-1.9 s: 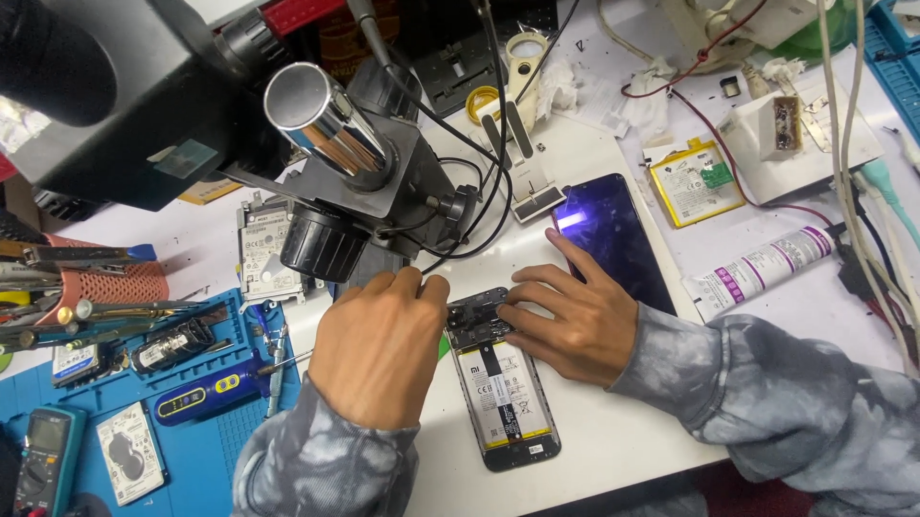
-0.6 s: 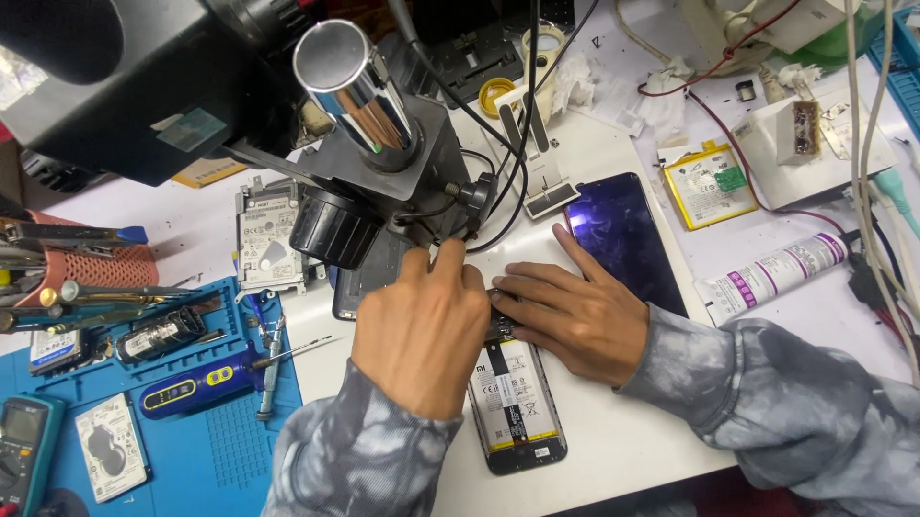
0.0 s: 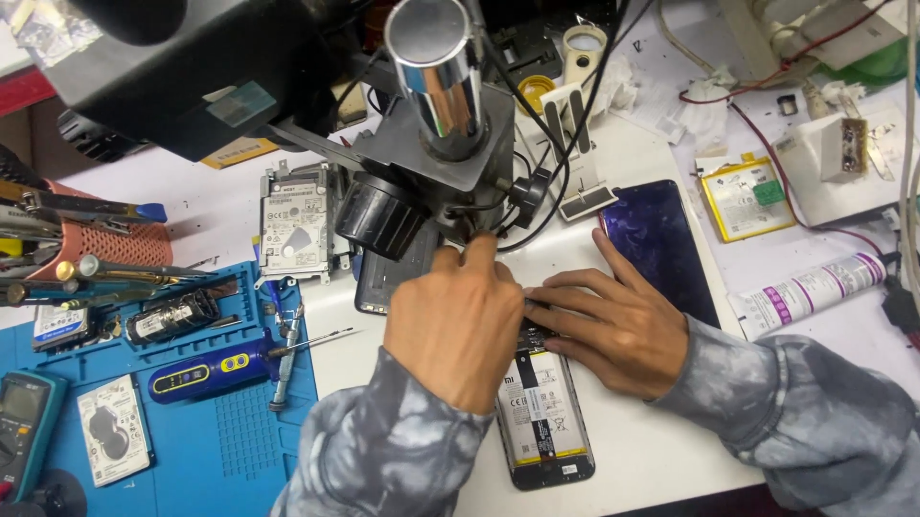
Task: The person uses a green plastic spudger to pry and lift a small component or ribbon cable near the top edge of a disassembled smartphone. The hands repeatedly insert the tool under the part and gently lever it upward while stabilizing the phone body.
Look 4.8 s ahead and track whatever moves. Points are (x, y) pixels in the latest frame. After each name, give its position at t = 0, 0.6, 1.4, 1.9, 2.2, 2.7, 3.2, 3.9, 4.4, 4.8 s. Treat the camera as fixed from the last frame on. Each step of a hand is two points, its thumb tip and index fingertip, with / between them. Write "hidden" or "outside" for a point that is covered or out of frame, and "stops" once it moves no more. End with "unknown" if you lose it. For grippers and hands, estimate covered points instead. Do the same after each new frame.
thin silver metal pry tool: hidden hidden hidden hidden (515, 318) (536, 323) (537, 327) (548, 323) hidden hidden
left hand: (484, 294)/(479, 302) (505, 306)/(507, 298) (474, 296)/(473, 299) (481, 305)/(468, 309) (465, 325)/(471, 314) (469, 346)/(499, 324) (480, 336)/(504, 322) (492, 337)/(512, 321) (516, 321)/(524, 328) (518, 324)/(527, 329)
right hand: (542, 342)/(525, 311) (540, 338)/(533, 313) (540, 342)/(535, 313) (545, 344)/(533, 313) (546, 334)/(559, 311) (559, 327)/(566, 323) (568, 329)/(566, 320) (567, 328)/(584, 329) (560, 328)/(582, 326) (562, 332)/(574, 325)

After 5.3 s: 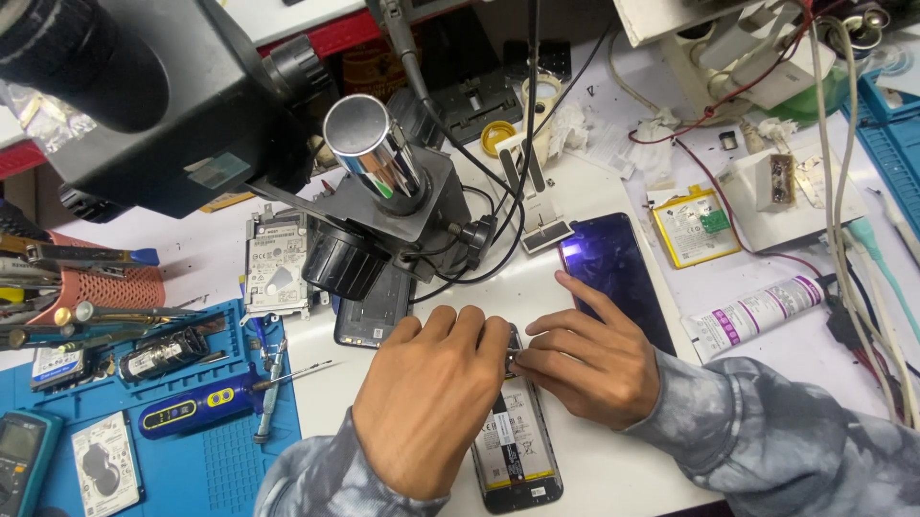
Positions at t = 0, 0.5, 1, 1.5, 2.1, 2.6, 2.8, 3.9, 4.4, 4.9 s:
left hand: (475, 350)/(483, 356) (476, 352)/(483, 359) (482, 351)/(488, 365) (487, 356)/(493, 363) (493, 356)/(494, 359) (495, 354)/(500, 353) (499, 355)/(501, 355) (473, 327)/(471, 329) (489, 312)/(486, 342) (485, 323)/(494, 321)
right hand: (515, 363)/(524, 356) (511, 361)/(529, 359) (516, 353)/(532, 353) (513, 365)/(519, 356) (516, 376)/(516, 361) (517, 375)/(514, 364) (520, 374)/(516, 365) (506, 373)/(507, 323) (512, 363)/(517, 326) (508, 364)/(513, 329)

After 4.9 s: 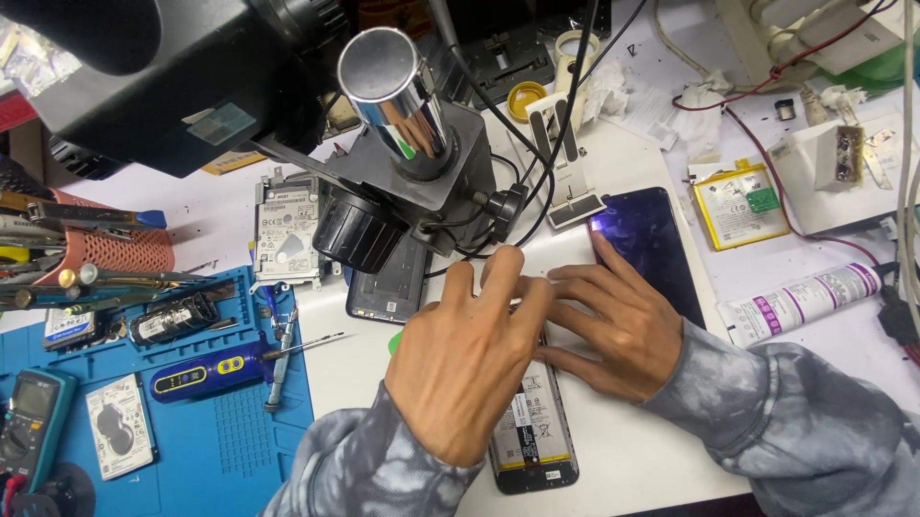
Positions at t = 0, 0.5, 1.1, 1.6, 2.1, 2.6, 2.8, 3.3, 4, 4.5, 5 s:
thin silver metal pry tool: hidden hidden hidden hidden (487, 324) (486, 325) (490, 334) (493, 341) (491, 342) (413, 335) (413, 328)
left hand: (507, 303)/(517, 302) (523, 315)/(526, 305) (504, 298)/(496, 315) (475, 304)/(476, 306) (468, 326)/(466, 316) (462, 327)/(464, 321) (472, 336)/(472, 329) (476, 344)/(473, 334) (476, 345)/(471, 335) (397, 336)/(388, 334) (396, 334)/(387, 331)
right hand: (529, 347)/(536, 310) (528, 345)/(540, 320) (525, 354)/(533, 322) (531, 352)/(534, 318) (548, 328)/(547, 321) (547, 334)/(546, 326) (544, 347)/(535, 338) (534, 358)/(529, 335) (539, 352)/(536, 351) (528, 367)/(529, 318) (530, 369)/(526, 319)

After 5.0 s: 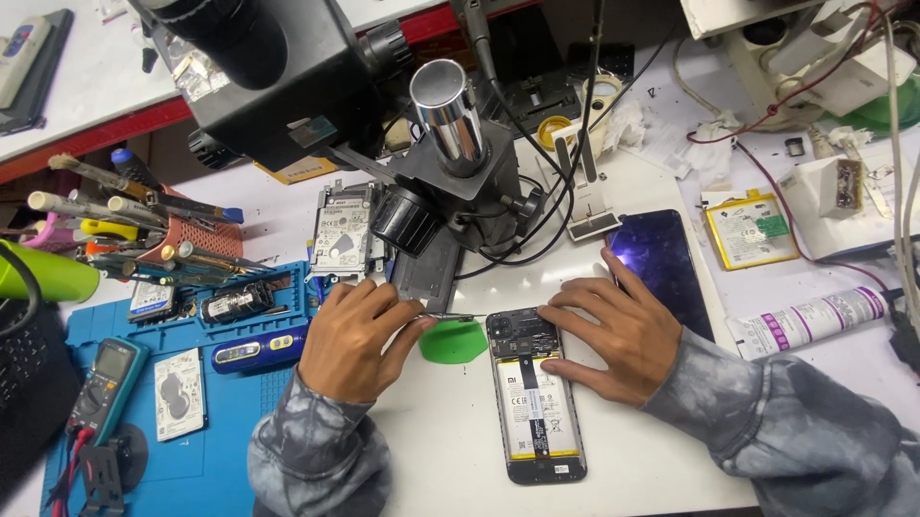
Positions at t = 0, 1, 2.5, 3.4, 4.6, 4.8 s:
thin silver metal pry tool: (443, 316) hidden hidden (469, 314) (510, 340) (511, 342)
left hand: (428, 319)/(420, 316) (466, 302)/(471, 313) (469, 314)/(480, 306) (451, 315)/(442, 304) (472, 338)/(485, 331) (477, 344)/(486, 337)
right hand: (544, 362)/(543, 316) (542, 352)/(534, 319) (547, 353)/(535, 323) (543, 343)/(545, 320) (553, 335)/(555, 330) (550, 339)/(557, 334)

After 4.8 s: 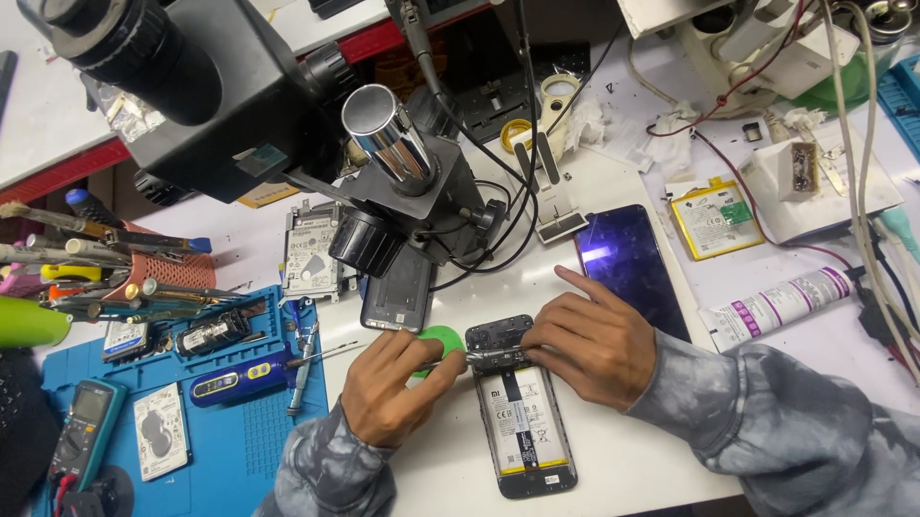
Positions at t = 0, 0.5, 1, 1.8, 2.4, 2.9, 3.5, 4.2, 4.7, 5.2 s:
thin silver metal pry tool: (483, 356) (482, 358) (481, 361) (480, 359) (476, 361) (467, 351) (427, 355) (434, 352) hidden hidden
left hand: (450, 361)/(458, 354) (458, 361)/(459, 347) (467, 370)/(459, 351) (466, 366)/(455, 348) (463, 371)/(454, 353) (450, 353)/(446, 347) (400, 353)/(407, 353) (402, 357)/(411, 352) (457, 342)/(452, 358) (450, 325)/(444, 329)
right hand: (521, 350)/(527, 344) (518, 352)/(524, 347) (518, 352)/(526, 345) (517, 347)/(521, 342) (524, 352)/(523, 345) (517, 344)/(509, 340) (525, 359)/(511, 325) (524, 361)/(504, 321) (515, 355)/(503, 321) (541, 417)/(503, 325)

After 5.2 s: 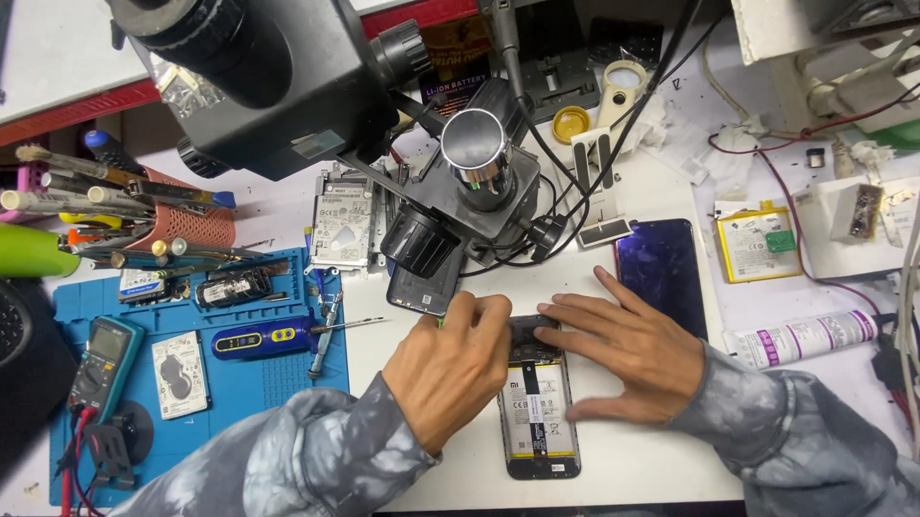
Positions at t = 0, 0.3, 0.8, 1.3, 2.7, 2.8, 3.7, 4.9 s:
thin silver metal pry tool: hidden hidden hidden hidden (503, 349) (506, 352) (509, 369) (461, 352)
left hand: (490, 327)/(481, 328) (491, 346)/(493, 353) (479, 327)/(473, 341) (485, 331)/(492, 325) (479, 347)/(473, 342) (483, 351)/(478, 345) (497, 377)/(478, 365) (441, 353)/(435, 350)
right hand: (563, 421)/(540, 331) (563, 497)/(531, 335) (554, 484)/(522, 335) (550, 485)/(517, 335) (556, 367)/(554, 366) (556, 373)/(554, 374) (545, 382)/(548, 372) (546, 367)/(541, 331)

